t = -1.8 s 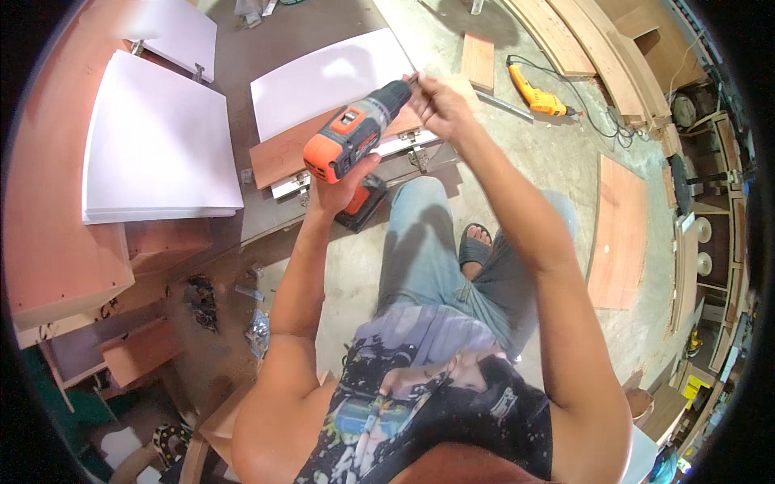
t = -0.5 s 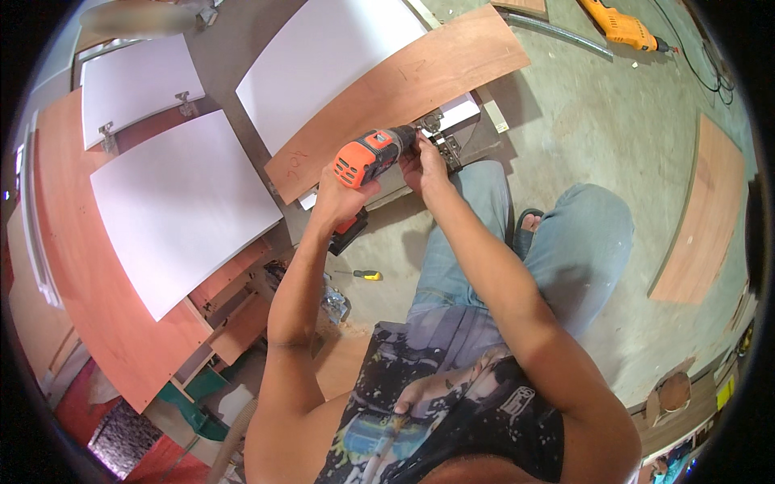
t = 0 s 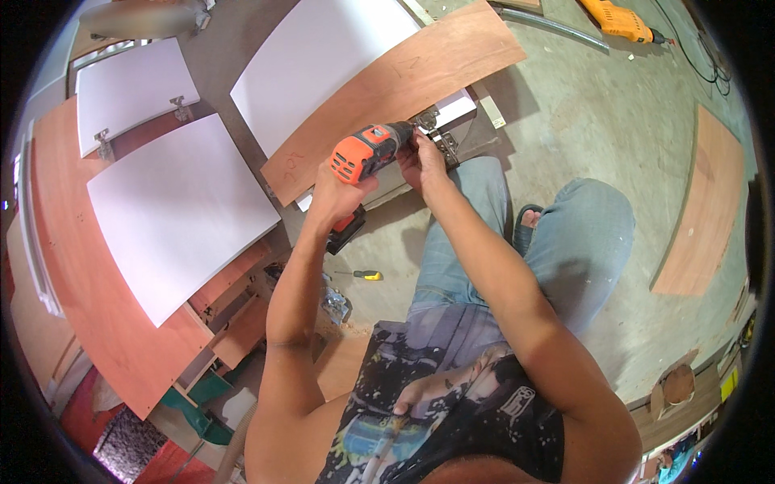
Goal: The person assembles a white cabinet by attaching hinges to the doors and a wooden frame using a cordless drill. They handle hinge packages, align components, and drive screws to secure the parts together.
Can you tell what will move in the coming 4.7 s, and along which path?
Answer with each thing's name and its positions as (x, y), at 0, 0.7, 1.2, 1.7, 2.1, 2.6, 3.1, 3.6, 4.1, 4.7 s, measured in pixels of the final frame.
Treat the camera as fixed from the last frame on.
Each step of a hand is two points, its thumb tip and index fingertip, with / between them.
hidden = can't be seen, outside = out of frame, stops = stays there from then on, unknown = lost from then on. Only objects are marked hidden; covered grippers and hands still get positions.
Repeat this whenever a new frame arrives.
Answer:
orange and black cordless drill: (364, 152) (367, 152) (371, 149) (371, 149) (371, 146) (377, 148) (297, 190) (263, 161) (272, 159) (272, 159)
left hand: (368, 179)/(368, 159) (369, 179)/(368, 157) (376, 176)/(369, 155) (377, 180)/(370, 158) (376, 179)/(371, 143) (383, 180)/(376, 152) (334, 199)/(322, 176) (304, 128)/(298, 131) (304, 165)/(284, 151) (266, 168)/(266, 167)
right hand: (413, 134)/(409, 123) (412, 134)/(408, 124) (433, 120)/(429, 121) (384, 77)/(370, 69) (387, 80)/(365, 72) (384, 80)/(367, 73) (424, 71)/(413, 48) (644, 167)/(639, 158) (664, 239)/(664, 230) (662, 296)/(662, 291)

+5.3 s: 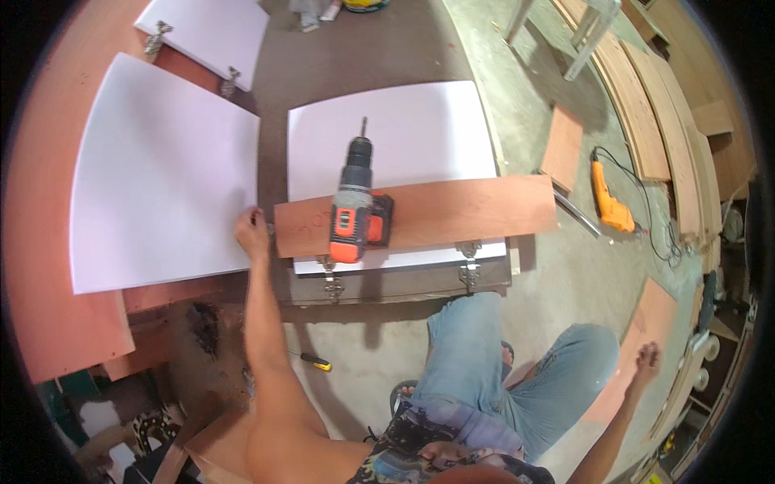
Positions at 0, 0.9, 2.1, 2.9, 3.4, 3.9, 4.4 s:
orange and black cordless drill: (354, 212) (354, 212) (447, 269) (462, 250) (464, 249) (466, 245) (471, 238)
left hand: (259, 214)/(257, 213) (370, 247)/(346, 239) (427, 293)/(434, 265) (441, 273)/(442, 260) (444, 271)/(443, 259) (444, 267)/(444, 251) (449, 260)/(447, 246)
right hand: (646, 347)/(642, 344) (461, 258)/(455, 261) (462, 247)/(460, 244) (456, 244)/(455, 238) (454, 245)/(452, 238) (457, 246)/(455, 239) (490, 245)/(483, 247)

